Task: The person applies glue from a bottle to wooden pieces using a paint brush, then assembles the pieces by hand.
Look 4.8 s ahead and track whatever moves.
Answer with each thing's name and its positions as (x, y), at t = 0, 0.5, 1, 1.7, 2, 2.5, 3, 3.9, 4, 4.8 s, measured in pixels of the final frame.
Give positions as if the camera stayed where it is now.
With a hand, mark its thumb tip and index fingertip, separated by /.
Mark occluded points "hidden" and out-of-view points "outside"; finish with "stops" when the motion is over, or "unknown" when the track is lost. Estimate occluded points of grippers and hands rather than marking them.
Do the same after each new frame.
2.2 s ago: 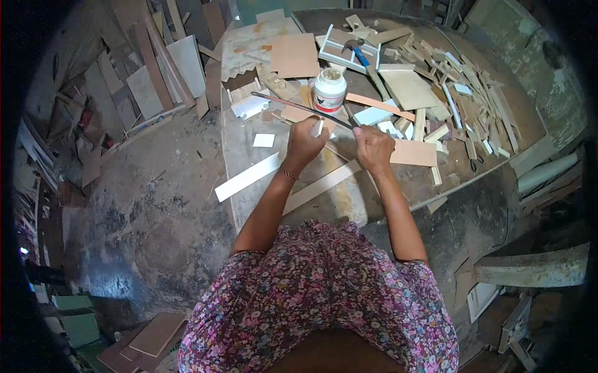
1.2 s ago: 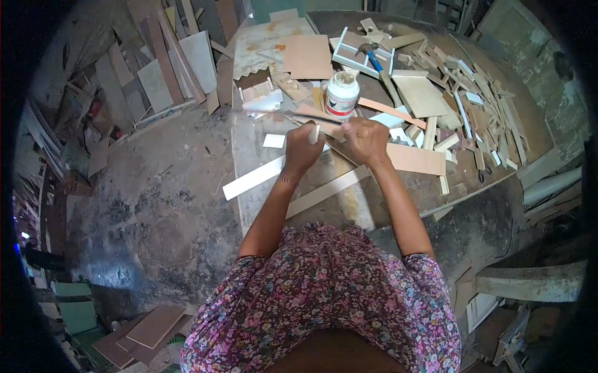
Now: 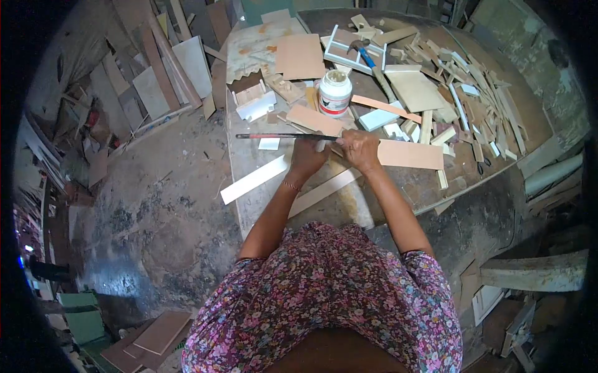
long metal file with black handle: (292, 136) (345, 142) (324, 167) stops
pale wooden strip: (320, 145) (310, 134) (346, 145) (421, 123) (416, 105) (397, 91) (402, 86) stops
left hand: (330, 145)/(328, 135) (323, 131)/(325, 142) (332, 116)/(351, 113) (428, 122)/(425, 122) (418, 110)/(415, 108) (399, 94)/(394, 94) (406, 92)/(401, 91) stops
right hand: (336, 139)/(350, 142) (353, 139)/(360, 148) (364, 163)/(360, 152) (431, 116)/(428, 106) (431, 102)/(428, 94) (424, 92)/(421, 88) stops

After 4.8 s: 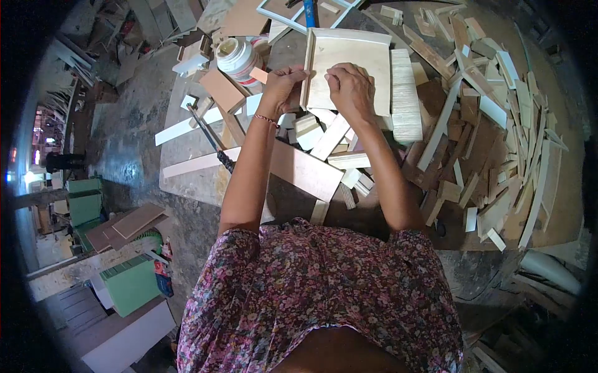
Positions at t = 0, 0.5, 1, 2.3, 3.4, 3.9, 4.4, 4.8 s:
pale wooden strip: (306, 69) (307, 70) (307, 69) (307, 70) (306, 70) (290, 67) (298, 43) (302, 45)
left hand: (305, 71)/(307, 69) (308, 73)/(310, 71) (306, 72)/(309, 68) (305, 71)/(309, 68) (306, 73)/(309, 69) (289, 61)/(292, 64) (308, 47)/(307, 45) (312, 47)/(313, 44)

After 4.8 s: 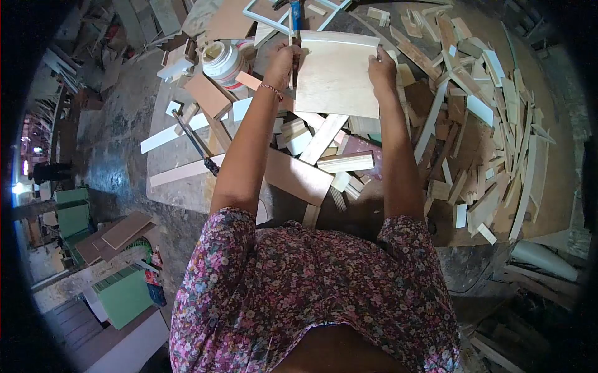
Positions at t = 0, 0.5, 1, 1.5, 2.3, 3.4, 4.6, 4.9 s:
pale wooden strip: (291, 48) (291, 50) (286, 51) (233, 99) (164, 115) (135, 109) (177, 90) (180, 79)
left hand: (301, 51)/(301, 48) (301, 51)/(301, 48) (297, 53)/(296, 54) (226, 90)/(248, 82) (155, 107)/(162, 104) (136, 111)/(138, 108) (177, 82)/(184, 80) (186, 74)/(190, 72)
right hand: (372, 56)/(377, 48) (371, 56)/(375, 48) (370, 57)/(379, 49) (297, 57)/(305, 58) (160, 145)/(163, 133) (150, 122)/(160, 103) (193, 70)/(203, 56) (205, 58)/(208, 50)

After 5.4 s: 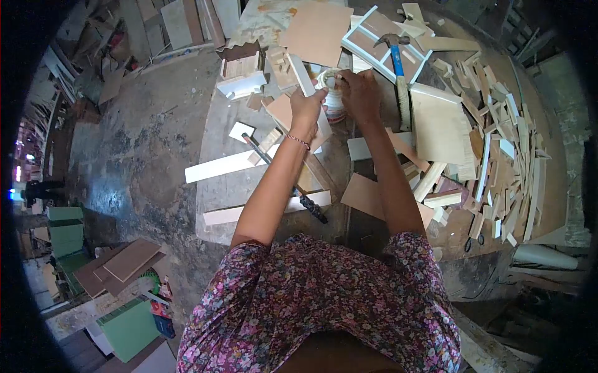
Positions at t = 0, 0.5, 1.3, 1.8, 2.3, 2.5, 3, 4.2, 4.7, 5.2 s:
pale wooden strip: (309, 93) (307, 86) (303, 94) (273, 95) (259, 105) (263, 106) (264, 119) (281, 145) (281, 148) (271, 152)
thin wooden glue brush: (337, 77) (338, 77) (351, 75) (360, 77) (356, 76) (330, 78) (290, 109) (294, 141) (297, 141) (304, 119)
left hand: (326, 90)/(318, 84) (326, 90)/(320, 84) (296, 86)/(309, 90) (286, 100)/(282, 104) (257, 110)/(259, 108) (261, 114)/(262, 110) (267, 128)/(268, 123) (283, 125)/(283, 121) (281, 129)/(282, 121) (270, 129)/(274, 126)
right hand: (340, 82)/(343, 77) (339, 81)/(343, 76) (356, 78)/(359, 72) (387, 68)/(383, 65) (406, 88)/(387, 81) (366, 90)/(356, 90) (314, 97)/(313, 99) (296, 107)/(300, 113) (295, 108)/(302, 118) (328, 98)/(323, 100)

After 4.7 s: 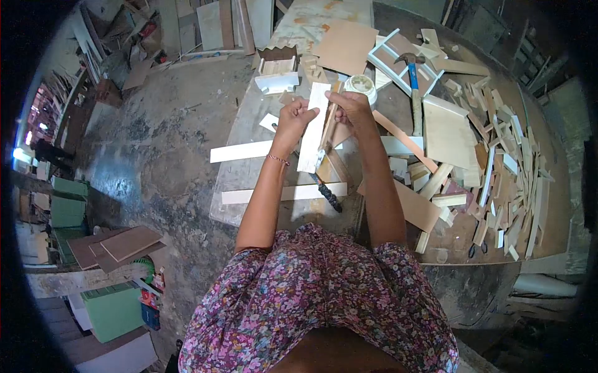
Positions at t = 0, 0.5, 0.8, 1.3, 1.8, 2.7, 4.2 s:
pale wooden strip: (314, 127) (304, 130) (310, 135) (309, 131) (299, 130) stops
thin wooden glue brush: (329, 122) (336, 106) (332, 95) (348, 93) (344, 97) (345, 100) (356, 99)
left hand: (316, 111)/(317, 106) (307, 110)/(310, 109) (312, 111)/(316, 110) (314, 109)/(314, 110) (304, 108)/(304, 107) stops
right hand: (331, 93)/(335, 104) (357, 91)/(352, 94) (360, 92)/(356, 93) (372, 95)/(364, 97) (358, 95)/(357, 96) (353, 97)/(353, 95) (355, 103)/(358, 99)

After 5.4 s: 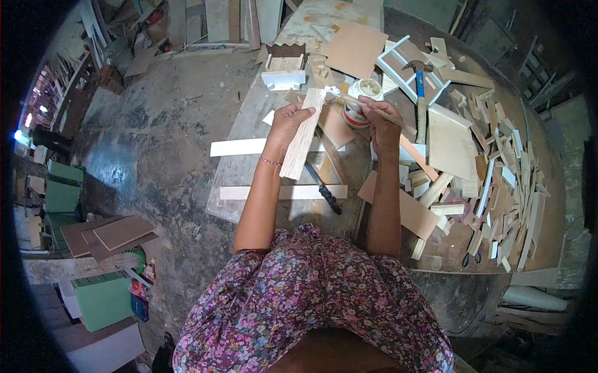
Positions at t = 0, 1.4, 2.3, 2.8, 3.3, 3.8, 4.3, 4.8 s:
thin wooden glue brush: (364, 106) (368, 108) (371, 114) (362, 113) (375, 112) (368, 114) (371, 111) (367, 118)
right hand: (368, 108)/(369, 105) (369, 108)/(370, 105) (371, 112)/(371, 110) (368, 115)/(369, 112) (378, 112)/(378, 109) (371, 112)/(369, 111) (382, 112)/(379, 111) (379, 115)/(376, 113)

